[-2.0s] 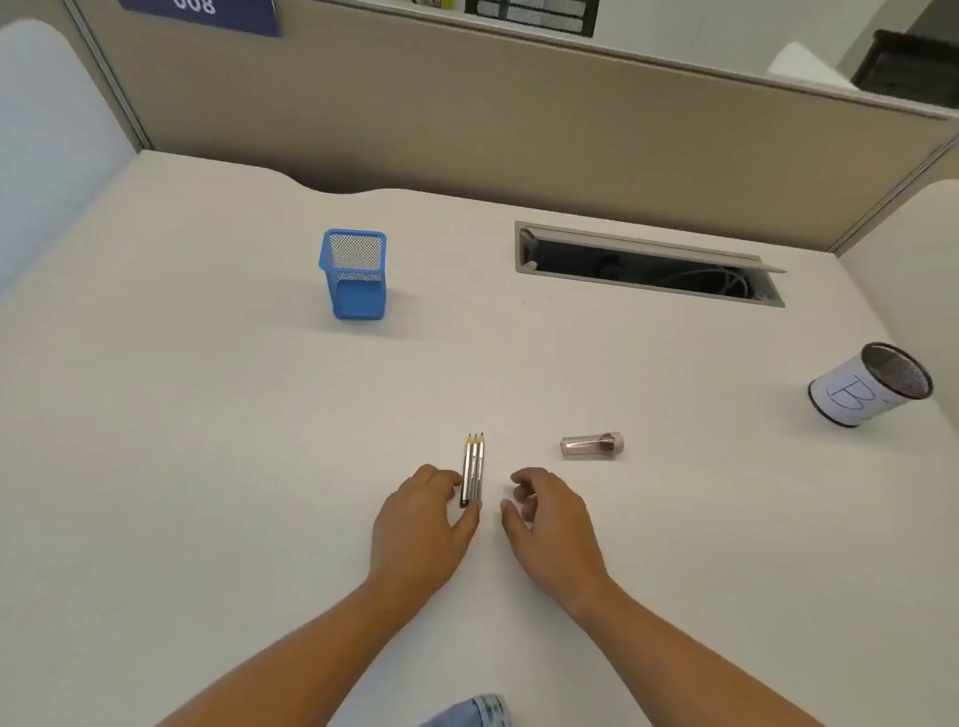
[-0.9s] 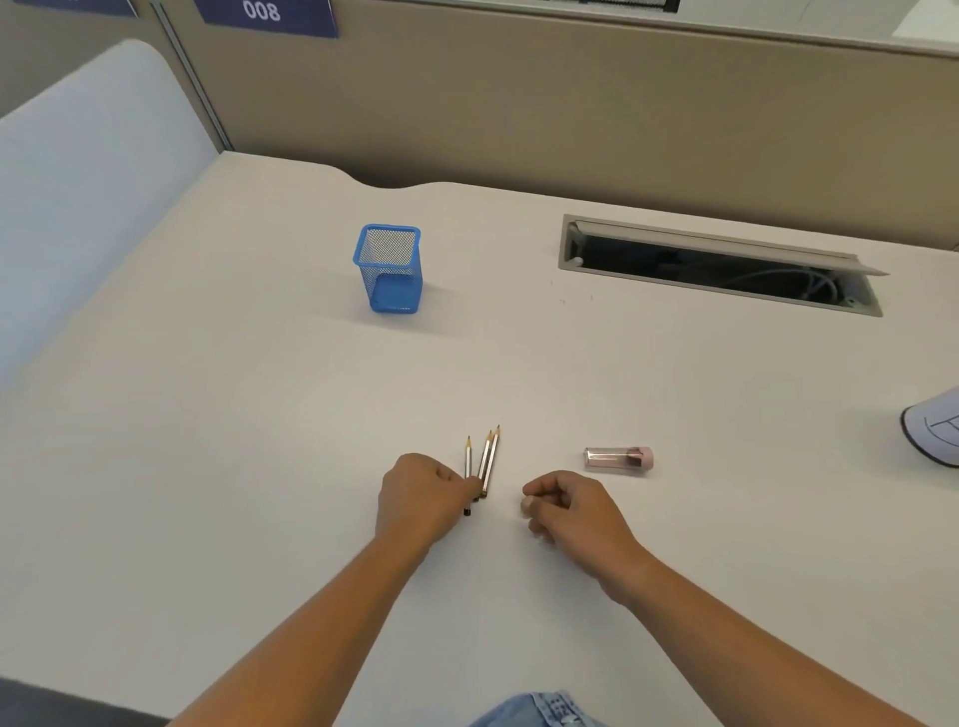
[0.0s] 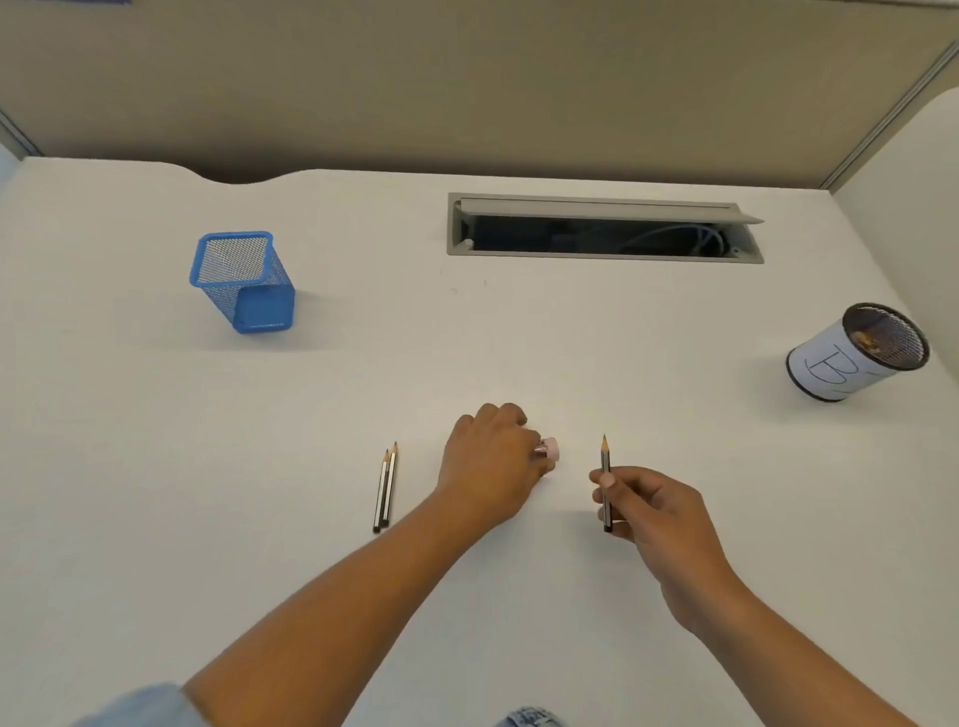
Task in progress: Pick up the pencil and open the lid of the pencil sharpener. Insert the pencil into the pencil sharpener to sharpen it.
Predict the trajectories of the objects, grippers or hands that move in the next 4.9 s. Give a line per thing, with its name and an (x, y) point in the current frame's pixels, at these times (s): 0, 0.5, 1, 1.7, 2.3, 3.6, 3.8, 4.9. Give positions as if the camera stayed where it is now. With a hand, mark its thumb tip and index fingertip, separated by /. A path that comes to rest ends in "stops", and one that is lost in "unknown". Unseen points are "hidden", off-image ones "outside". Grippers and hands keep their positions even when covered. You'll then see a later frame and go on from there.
clear pencil sharpener with pink lid: (542, 450) (490, 471) (489, 483) (509, 481) (499, 481) (474, 476) (465, 477) (482, 504)
short black and silver pencil: (605, 483) (580, 481) (608, 467) (593, 472) (592, 461) (588, 434) (588, 479) (569, 496)
left hand: (548, 444)/(539, 435) (507, 484)/(496, 454) (514, 493)/(498, 465) (509, 474)/(531, 487) (510, 480)/(528, 465) (488, 492)/(503, 452) (486, 491)/(490, 455) (510, 521)/(523, 475)
right hand: (602, 473)/(589, 474) (587, 493)/(577, 478) (546, 485)/(554, 473) (525, 496)/(519, 465) (540, 494)/(522, 456) (602, 429)/(563, 470) (576, 488)/(555, 475) (556, 500)/(556, 495)

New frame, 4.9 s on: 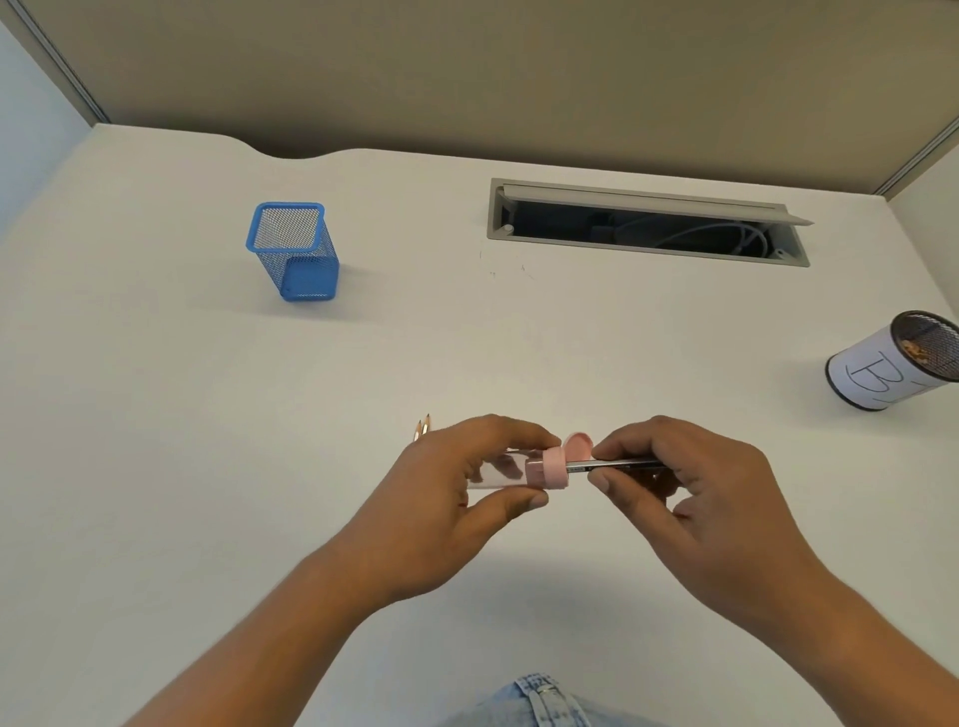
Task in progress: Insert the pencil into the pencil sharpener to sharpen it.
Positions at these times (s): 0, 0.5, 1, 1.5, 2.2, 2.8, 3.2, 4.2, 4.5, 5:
clear pencil sharpener with pink lid: (518, 469) (517, 462) (516, 449) (514, 447) (511, 452) (510, 464) (505, 475) (490, 474) (494, 476) (468, 455)
short black and silver pencil: (607, 465) (567, 463) (574, 448) (585, 445) (592, 450) (558, 474) (553, 485) (547, 488) (537, 491) (547, 467)
left hand: (544, 487)/(560, 444) (520, 472)/(542, 444) (535, 465)/(550, 427) (534, 467)/(548, 430) (529, 467)/(548, 430) (523, 476)/(541, 445) (531, 491)/(537, 460) (516, 486)/(525, 454) (506, 487)/(522, 464) (484, 464)/(490, 438)
right hand: (593, 468)/(594, 464) (583, 450)/(583, 496) (584, 450)/(581, 450) (576, 453)/(568, 443) (573, 459)/(584, 455) (558, 451)/(567, 495) (568, 465)/(582, 484) (568, 474)/(574, 473) (546, 466)/(573, 519) (565, 440)/(589, 501)

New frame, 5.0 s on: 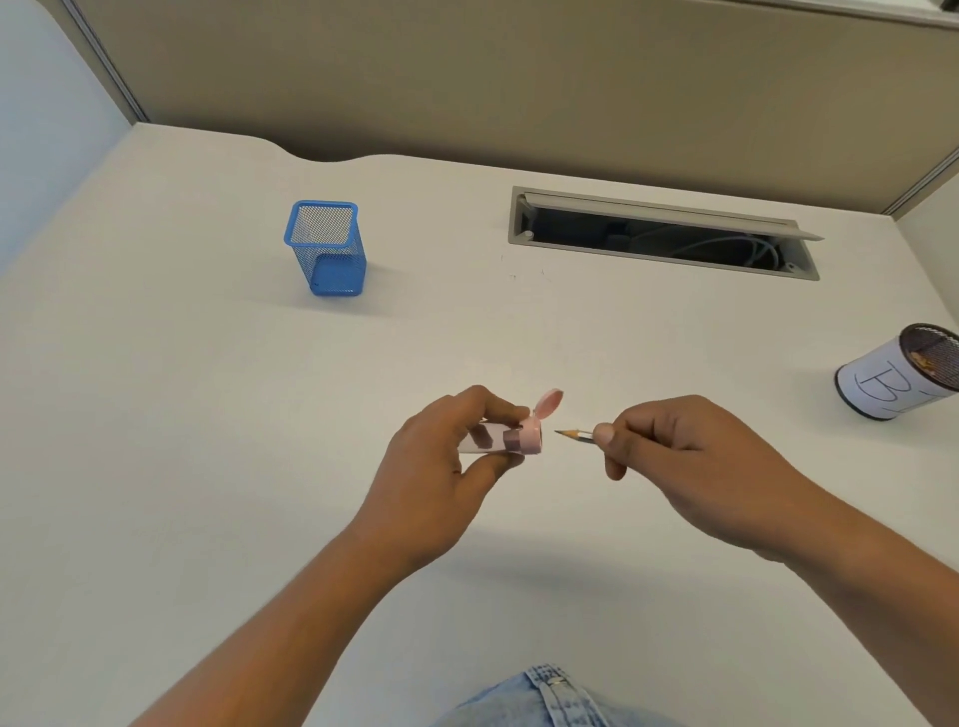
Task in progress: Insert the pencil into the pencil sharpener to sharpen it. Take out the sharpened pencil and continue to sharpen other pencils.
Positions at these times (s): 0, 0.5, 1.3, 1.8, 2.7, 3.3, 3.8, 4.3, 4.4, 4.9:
clear pencil sharpener with pink lid: (501, 438) (506, 423) (498, 458) (485, 474) (480, 504) (446, 494) (505, 449) (561, 463) stops
short black and silver pencil: (589, 438) (589, 405) (531, 418) (502, 408) (492, 408) (484, 407) (484, 407) hidden hidden hidden
short black and silver pencil: (447, 417) (447, 417) (447, 417) (447, 417) (433, 432) (472, 384) (600, 433) (710, 459) (703, 471) (647, 477)
left hand: (515, 447)/(523, 421) (529, 433)/(528, 400) (519, 471)/(503, 447) (508, 489)/(484, 469) (491, 513)/(485, 486) (467, 501)/(461, 467) (531, 469)/(524, 424) (588, 485)/(596, 440) (594, 487)/(602, 444) (583, 483)/(586, 452)
right hand: (596, 423)/(617, 482) (603, 413)/(595, 445) (540, 433)/(529, 424) (505, 431)/(511, 421) (445, 428)/(462, 418) (487, 379)/(491, 372) (626, 457)/(599, 447) (646, 475)/(641, 464) (641, 479)/(633, 468) (649, 455)/(640, 442)

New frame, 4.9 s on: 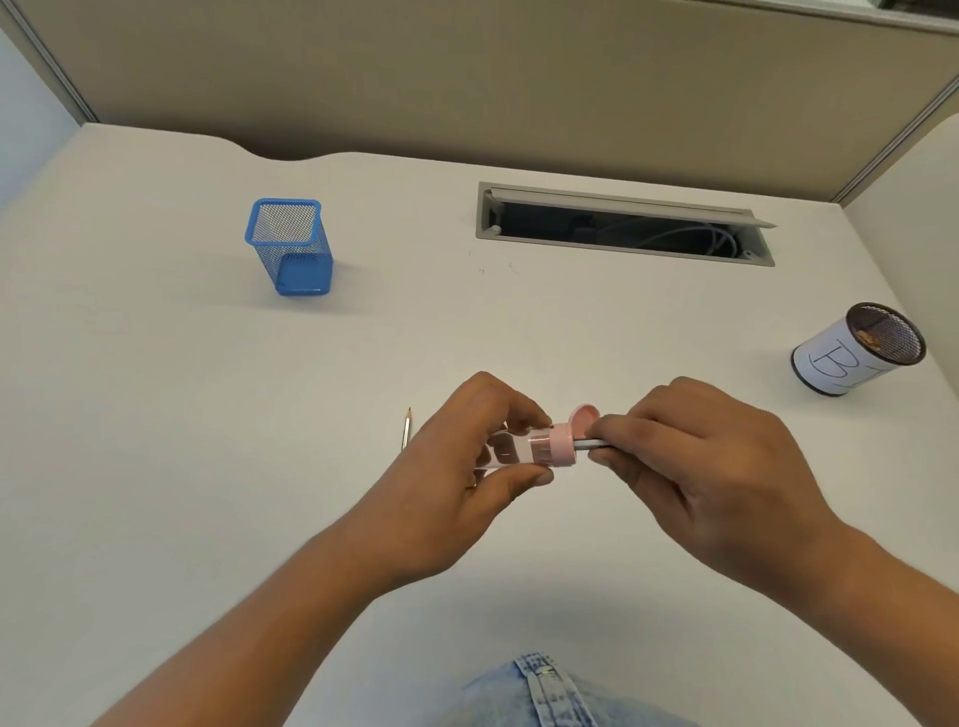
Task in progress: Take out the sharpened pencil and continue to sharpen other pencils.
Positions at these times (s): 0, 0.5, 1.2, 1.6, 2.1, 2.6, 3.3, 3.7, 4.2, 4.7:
clear pencil sharpener with pink lid: (529, 448) (528, 440) (530, 435) (523, 420) (512, 419) (521, 432) (521, 430) (513, 419) (528, 429) (521, 421)
short black and silver pencil: (593, 444) (607, 442) (582, 436) (582, 412) (592, 413) (572, 431) (570, 430) (585, 411) (575, 427) (578, 419)
left hand: (546, 463)/(548, 433) (541, 455)/(527, 432) (540, 448)/(530, 429) (544, 440)/(525, 411) (531, 438)/(517, 410) (530, 442)/(514, 426) (532, 447)/(520, 426) (539, 442)/(522, 404) (534, 440)/(525, 422) (543, 441)/(523, 415)
right hand: (608, 432)/(601, 421) (581, 440)/(579, 454) (584, 423)/(598, 475) (597, 409)/(597, 410) (572, 415)/(580, 420) (571, 415)/(601, 468) (570, 415)/(592, 465) (581, 412)/(589, 409) (573, 407)/(605, 461) (588, 414)/(601, 431)

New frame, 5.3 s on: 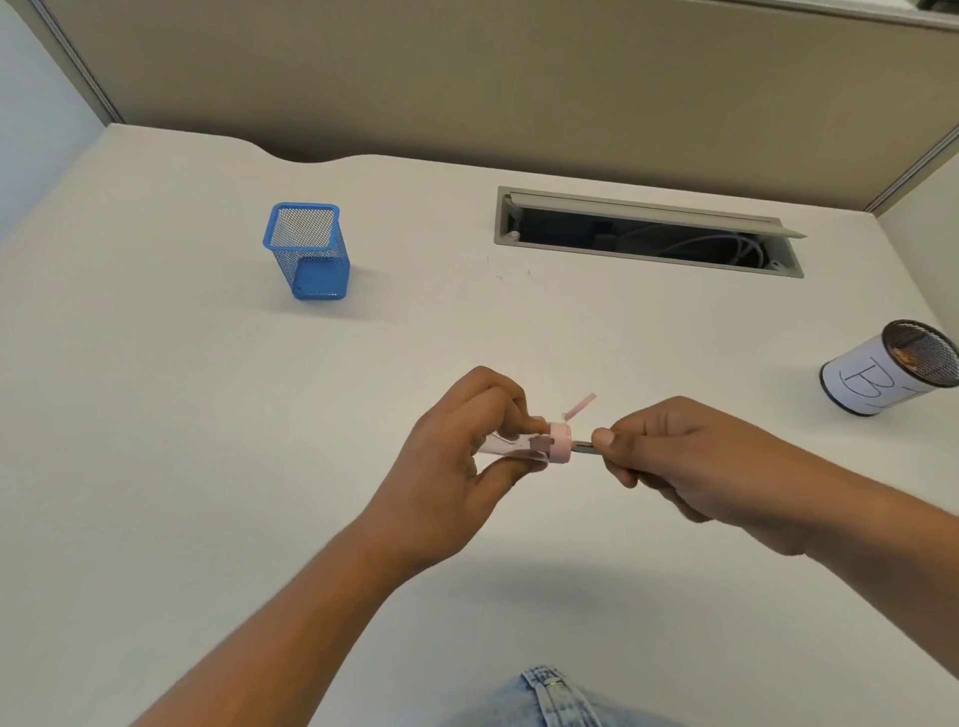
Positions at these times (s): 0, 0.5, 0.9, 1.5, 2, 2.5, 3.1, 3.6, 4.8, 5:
clear pencil sharpener with pink lid: (526, 444) (470, 430) (478, 456) (441, 465) (413, 465) (405, 471) (389, 455) (372, 456) (530, 465) (532, 467)
short black and silver pencil: (586, 447) (580, 429) (552, 425) (514, 417) (476, 399) stops
short black and silver pencil: (414, 434) (414, 434) (414, 434) (414, 434) (414, 434) (414, 434) (414, 434) (428, 438) (608, 460) (597, 466)
left hand: (534, 454)/(516, 437) (483, 440)/(478, 414) (481, 469)/(478, 450) (459, 472)/(440, 458) (436, 470)/(413, 447) (426, 472)/(404, 452) (405, 456)/(391, 444) (393, 458)/(369, 434) (548, 483)/(547, 447) (555, 482)/(555, 452)
right hand: (589, 433)/(637, 492) (584, 416)/(608, 477) (556, 414)/(572, 467) (511, 423)/(504, 427) (464, 440)/(472, 429) (465, 438)/(470, 431) (424, 446)/(443, 455) (431, 451)/(448, 461) (609, 461)/(589, 451) (610, 459)/(603, 456)

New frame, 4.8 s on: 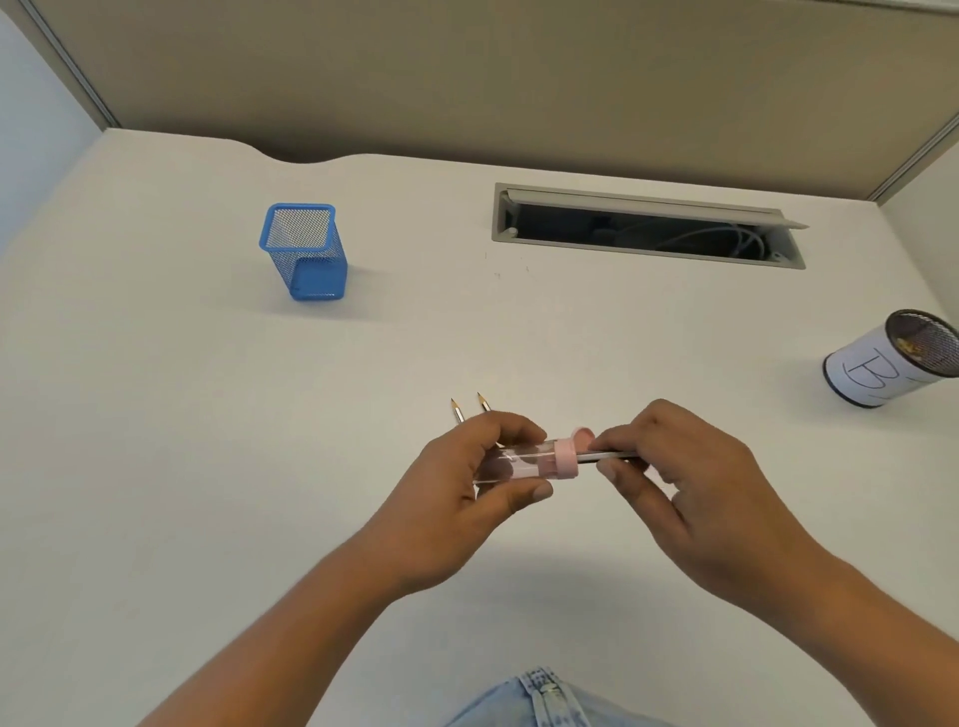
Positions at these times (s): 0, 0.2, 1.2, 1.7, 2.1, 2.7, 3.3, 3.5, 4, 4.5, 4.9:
clear pencil sharpener with pink lid: (527, 462) (530, 464) (527, 463) (515, 444) (517, 449) (513, 456) (505, 443) (509, 449) (500, 448) (504, 449) (492, 470)
short black and silver pencil: (605, 456) (594, 463) (573, 465) (569, 439) (584, 438) (561, 455) (553, 436) (558, 452) (542, 442) (550, 443) (559, 399)
left hand: (546, 480)/(545, 444) (552, 479)/(553, 449) (539, 470)/(536, 444) (542, 466)/(527, 429) (548, 475)/(533, 437) (536, 472)/(531, 431) (534, 458)/(522, 422) (529, 457)/(525, 423) (527, 464)/(513, 430) (512, 457)/(509, 432) (493, 483)/(489, 460)
right hand: (607, 457)/(587, 447) (607, 455)/(601, 452) (580, 450)/(606, 499) (587, 434)/(601, 467) (590, 441)/(597, 450) (571, 441)/(587, 486) (578, 424)/(597, 465) (573, 434)/(605, 481) (572, 441)/(584, 453) (570, 430)/(597, 484) (581, 396)/(586, 448)

